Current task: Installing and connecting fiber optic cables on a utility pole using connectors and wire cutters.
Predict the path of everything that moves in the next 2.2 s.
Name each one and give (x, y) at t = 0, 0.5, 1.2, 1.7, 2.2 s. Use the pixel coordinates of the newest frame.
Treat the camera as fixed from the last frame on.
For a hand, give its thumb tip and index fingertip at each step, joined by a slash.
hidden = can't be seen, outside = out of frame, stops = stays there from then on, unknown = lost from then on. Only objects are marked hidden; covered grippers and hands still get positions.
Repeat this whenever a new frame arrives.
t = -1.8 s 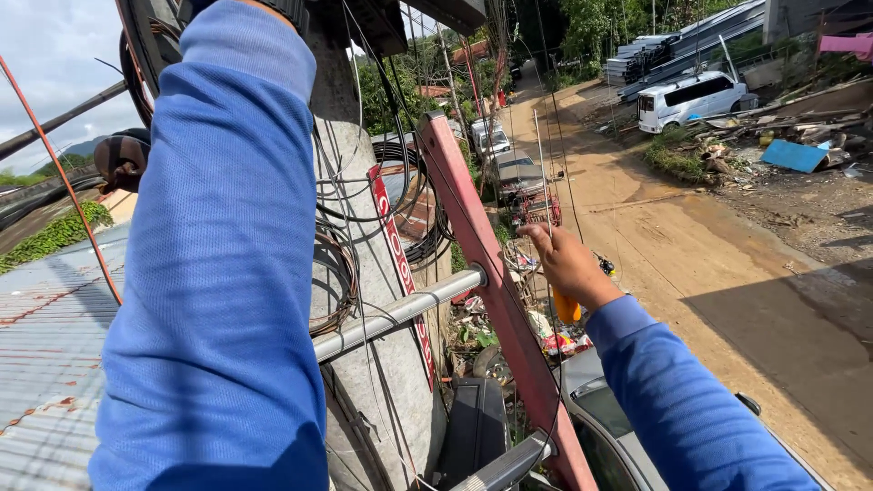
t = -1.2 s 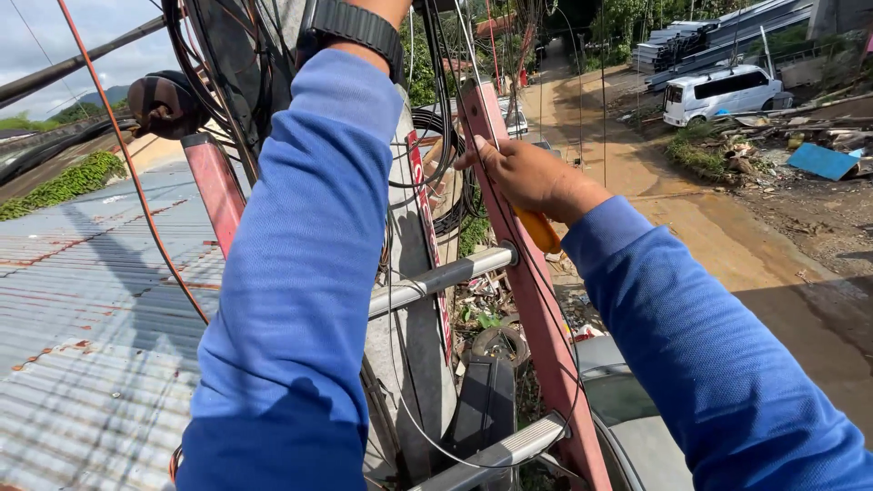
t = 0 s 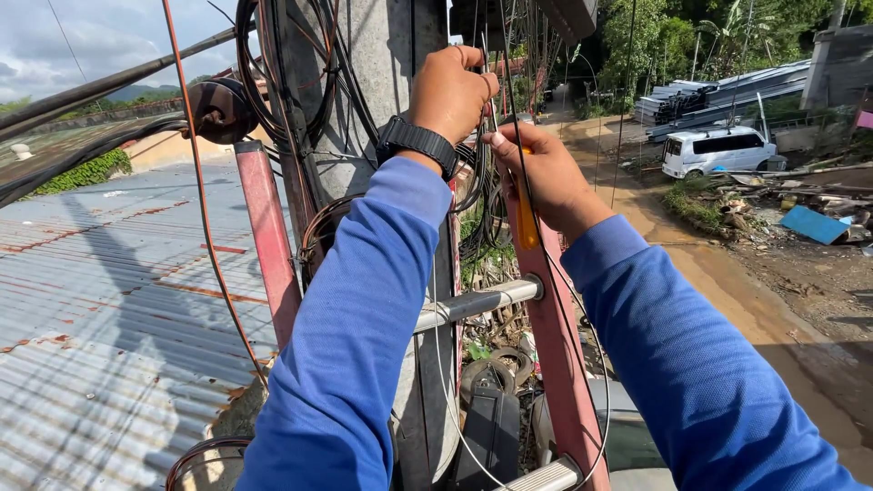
orange-handled wire cutters: (525, 218) (522, 198) (516, 189) stops
thin black fiber optic cable: (516, 136) (517, 120) (530, 108) stops
gray steel support wire: (491, 116) (501, 93) (498, 88) (490, 81) (502, 79)
left hand: (492, 76)/(487, 61) (451, 25)/(445, 27) (511, 53)/(504, 59) (498, 44)/(502, 46) (489, 16)/(477, 31)
right hand: (493, 138)/(483, 146) (502, 109)/(501, 130) (506, 100)/(498, 111) (492, 94)/(488, 114) (501, 92)/(490, 108)

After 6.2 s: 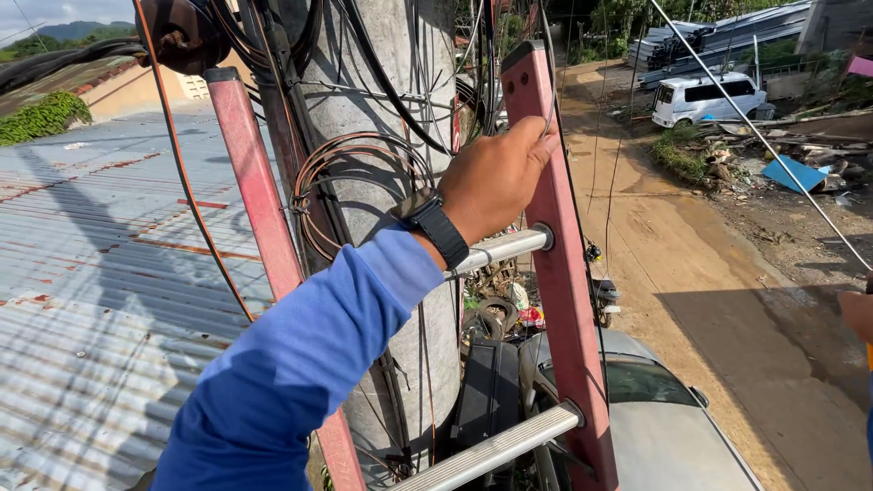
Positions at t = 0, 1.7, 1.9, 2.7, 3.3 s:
orange-handled wire cutters: (868, 341) outside outside (713, 471) (691, 475)
thin black fiber optic cable: (561, 143) (532, 115) (544, 106) (558, 138) (534, 118)
gray steel support wire: (761, 139) (745, 184) (740, 185) (636, 214) (602, 215)
left hand: (559, 145)/(551, 137) outside outside (530, 33)/(518, 58) (514, 23)/(520, 60)
right hand: (835, 292)/(862, 268) (858, 386)/outside (840, 391)/(852, 371) (690, 432)/(703, 397) (660, 428)/(672, 398)

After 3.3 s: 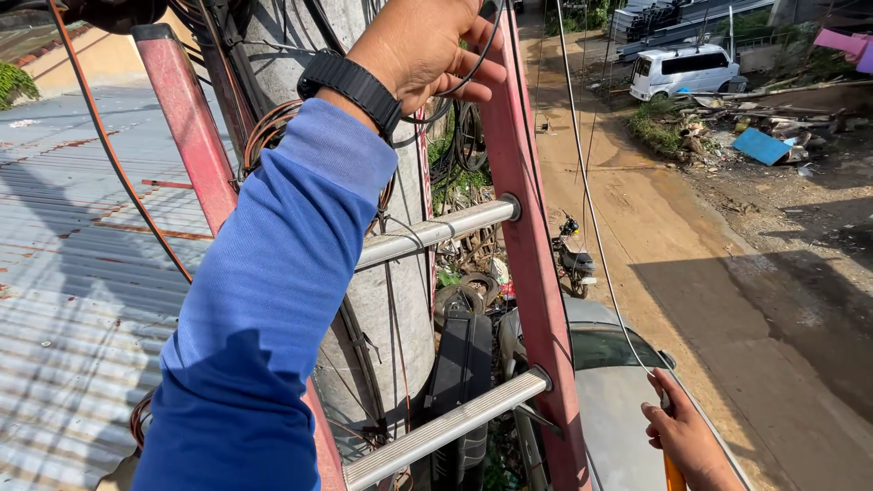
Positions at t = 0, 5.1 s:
orange-handled wire cutters: (671, 447) (827, 45)
thin black fiber optic cable: (518, 95) (495, 89)
gray steel support wire: (589, 198) (735, 96)
left hand: outside/(504, 36) (498, 81)/(507, 75)
right hand: (643, 404)/(655, 376) outside

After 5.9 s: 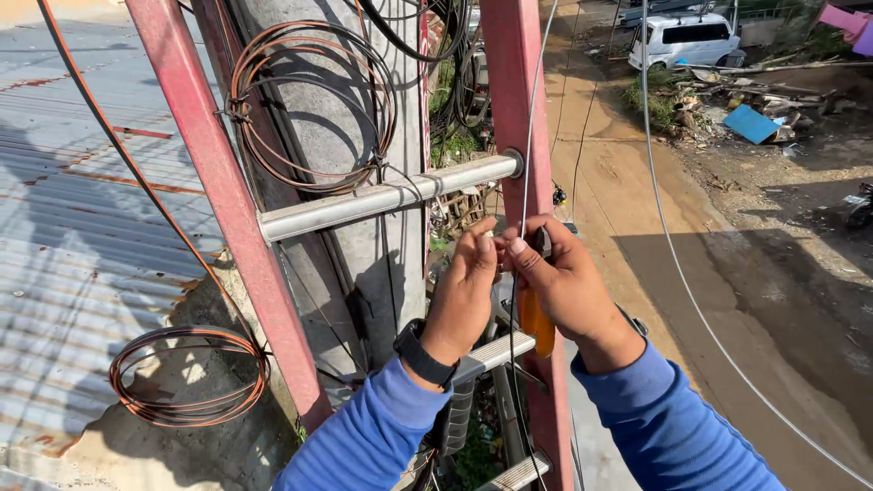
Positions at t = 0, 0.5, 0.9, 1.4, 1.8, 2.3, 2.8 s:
orange-handled wire cutters: (535, 300) (546, 336) (554, 446) (542, 390) (530, 343) (521, 348) (531, 354)
thin black fiber optic cable: (520, 245) (479, 289) (465, 294) (478, 308) (484, 306) (488, 313) (505, 316)
left hand: (486, 241)/(503, 223) (487, 320)/(501, 319) (461, 309)/(477, 285) (475, 329)/(494, 310) (486, 339)/(493, 296) (485, 341)/(495, 306) (501, 329)/(507, 332)
right hand: (508, 249)/(503, 247) (550, 290)/(538, 275) (549, 481)/(528, 435) (536, 427)/(529, 410) (559, 376)/(536, 338) (536, 374)/(520, 345) (544, 376)/(527, 337)

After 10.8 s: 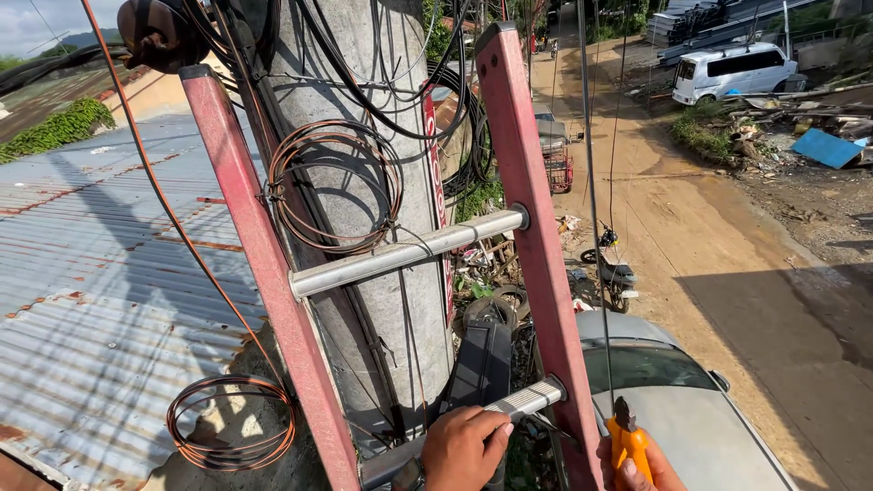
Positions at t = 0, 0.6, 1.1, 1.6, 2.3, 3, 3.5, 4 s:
orange-handled wire cutters: (628, 442) (534, 50) (547, 19) (615, 26) (557, 277) (556, 347) (552, 432) (520, 426)
thin black fiber optic cable: hidden hidden outside (575, 34) (544, 278) (478, 359) (473, 359) (456, 329)
left hand: (510, 431)/(506, 424) (495, 434)/(480, 394) unknown
right hand: (624, 458)/(610, 425) (519, 100)/(490, 76) outside/(514, 8) (581, 47)/(588, 40) (544, 281)/(542, 290) (551, 354)/(550, 322) (550, 459)/(540, 429) (521, 456)/(507, 438)

